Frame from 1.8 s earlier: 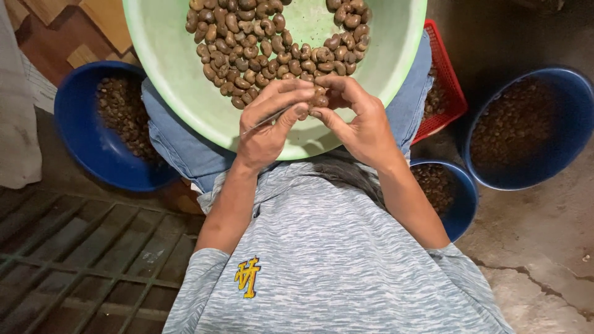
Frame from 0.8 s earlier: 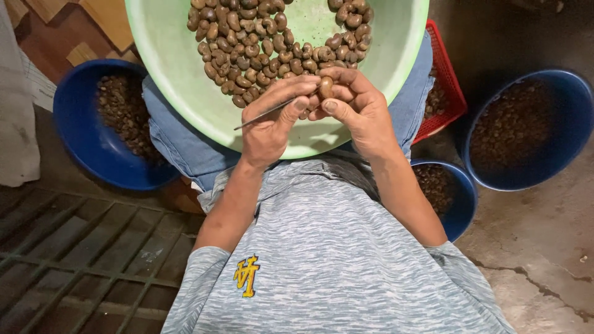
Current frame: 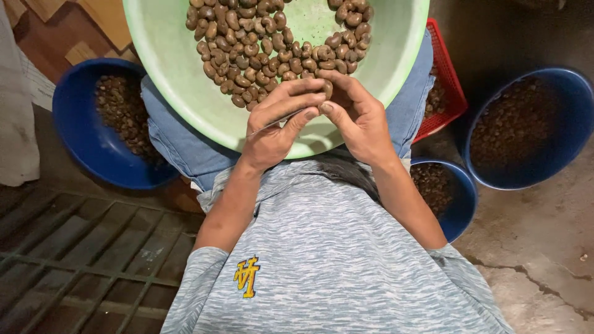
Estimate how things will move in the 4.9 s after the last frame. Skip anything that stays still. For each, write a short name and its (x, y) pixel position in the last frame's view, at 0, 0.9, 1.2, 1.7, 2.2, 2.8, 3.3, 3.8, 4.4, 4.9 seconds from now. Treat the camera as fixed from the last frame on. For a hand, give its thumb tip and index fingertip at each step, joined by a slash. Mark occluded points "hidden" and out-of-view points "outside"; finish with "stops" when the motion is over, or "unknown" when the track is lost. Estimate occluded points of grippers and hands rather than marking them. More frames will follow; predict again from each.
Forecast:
small dark metal knife: (276, 123) (274, 120) (272, 123) (240, 106) (232, 106) (239, 102) (253, 124) (267, 129) stops
brown cashew nut: hidden hidden hidden hidden hidden hidden (312, 92) (321, 98) (326, 94) (327, 95)
left hand: (314, 107)/(321, 93) (313, 108)/(321, 93) (314, 108)/(321, 93) (266, 97)/(267, 84) (254, 98)/(254, 83) (260, 94)/(261, 80) (287, 113)/(296, 101) (305, 114)/(315, 99) stops
right hand: (326, 103)/(324, 70) (335, 102)/(330, 72) (333, 107)/(328, 78) (528, 110)/(532, 102) (400, 53)/(396, 16) (301, 69)/(294, 56) (314, 109)/(316, 72) (319, 113)/(322, 79) (324, 110)/(326, 78) (330, 109)/(328, 75)

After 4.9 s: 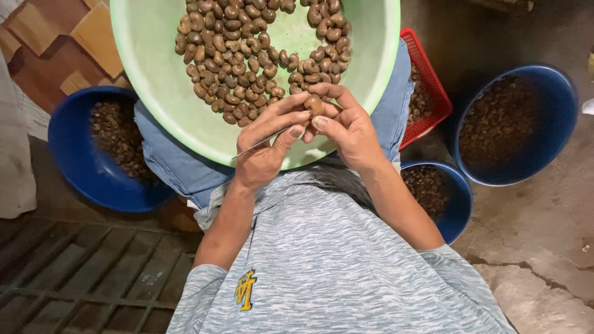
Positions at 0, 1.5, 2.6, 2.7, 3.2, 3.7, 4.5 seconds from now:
right hand: (319, 119)/(316, 87) (319, 119)/(316, 97) (312, 117)/(314, 97) (316, 116)/(316, 96) (317, 117)/(316, 95) (320, 118)/(320, 98) (313, 127)/(315, 98)

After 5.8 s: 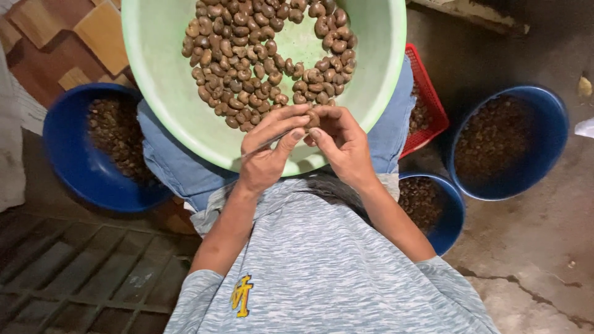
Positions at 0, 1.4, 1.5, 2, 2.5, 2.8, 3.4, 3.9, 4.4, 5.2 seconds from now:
small dark metal knife: (269, 143) (253, 128) (252, 130) (247, 133) (252, 135) (236, 133) (251, 143) (262, 140) (258, 140) (263, 142)
brown cashew nut: hidden hidden hidden hidden hidden (288, 47) (292, 116) (304, 119) (301, 122) (307, 116)
left hand: (302, 129)/(307, 117) (281, 115)/(286, 110) (279, 117)/(283, 112) (271, 127)/(272, 114) (273, 130)/(277, 120) (258, 124)/(263, 112) (275, 129)/(285, 115) (289, 126)/(297, 114) (284, 126)/(293, 113) (292, 129)/(299, 116)
right hand: (315, 131)/(316, 111) (470, 111)/(471, 110) (478, 132)/(478, 125) (379, 51)/(375, 37) (312, 30)/outside (284, 58)/(285, 44) (295, 124)/(292, 100) (306, 127)/(303, 100) (306, 129)/(297, 104) (314, 124)/(302, 98)

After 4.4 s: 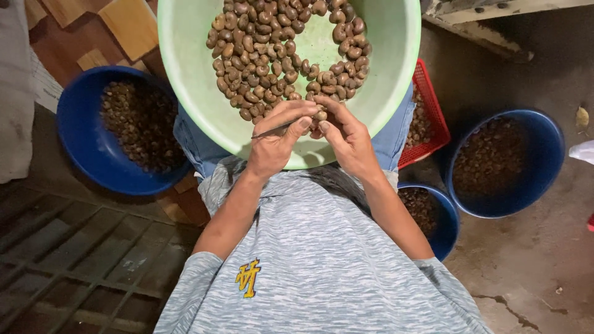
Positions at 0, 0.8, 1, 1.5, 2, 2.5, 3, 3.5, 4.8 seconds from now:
brown cashew nut: (320, 115) (327, 110) (327, 111) (326, 111) (325, 112) (326, 111) (328, 115) (467, 96) hidden
right hand: (324, 123)/(317, 98) (332, 119)/(322, 93) (332, 116)/(320, 91) (327, 122)/(319, 96) (327, 121)/(320, 96) (329, 122)/(320, 96) (334, 121)/(321, 99) (458, 107)/(470, 91) (327, 83)/(332, 76)

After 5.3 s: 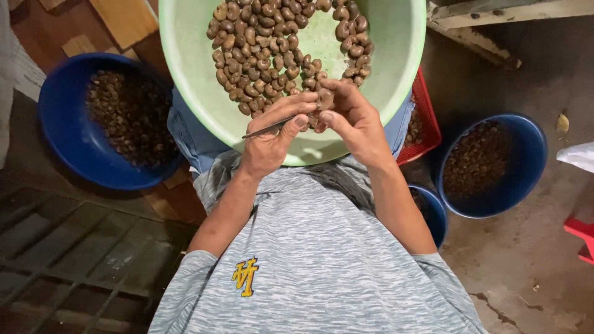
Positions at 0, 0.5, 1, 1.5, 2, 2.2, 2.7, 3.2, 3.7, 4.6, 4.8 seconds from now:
small dark metal knife: (273, 126) (273, 128) (276, 126) (282, 126) (287, 127) (284, 126) (287, 126) (289, 127) (294, 129) stops
brown cashew nut: (325, 98) (327, 108) (326, 108) (328, 108) (329, 105) (329, 106) (333, 106) (338, 103) (340, 102) (339, 105) (337, 107)
left hand: (301, 114)/(312, 101) (305, 117)/(316, 105) (307, 115)/(318, 103) (311, 116)/(323, 104) (320, 118)/(330, 104) (320, 116)/(329, 103) (320, 114)/(330, 102) (321, 115)/(333, 101) (326, 116)/(338, 103) (328, 123)/(339, 109) (329, 126)/(337, 113)
right hand: (325, 114)/(324, 82) (328, 120)/(325, 93) (328, 122)/(326, 93) (324, 120)/(324, 89) (326, 119)/(329, 89) (326, 120)/(329, 90) (327, 120)/(332, 91) (335, 113)/(338, 87) (339, 111)/(346, 94) (336, 117)/(344, 89) (333, 121)/(341, 92)

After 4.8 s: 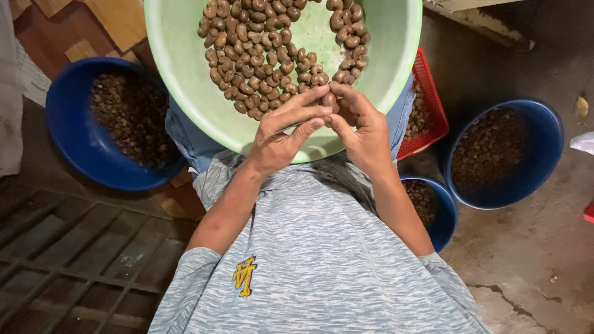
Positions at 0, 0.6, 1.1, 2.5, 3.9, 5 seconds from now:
small dark metal knife: (288, 128) (287, 128) (289, 130) (264, 117) (283, 133) (289, 134)
left hand: (321, 121)/(329, 108) (318, 117)/(329, 105) (321, 119)/(330, 106) (288, 116)/(291, 103) (311, 125)/(321, 113) (319, 126)/(328, 113)
right hand: (327, 115)/(334, 85) (322, 117)/(332, 93) (319, 120)/(333, 97) (314, 78)/(309, 51) (326, 125)/(330, 98) (326, 125)/(331, 102)

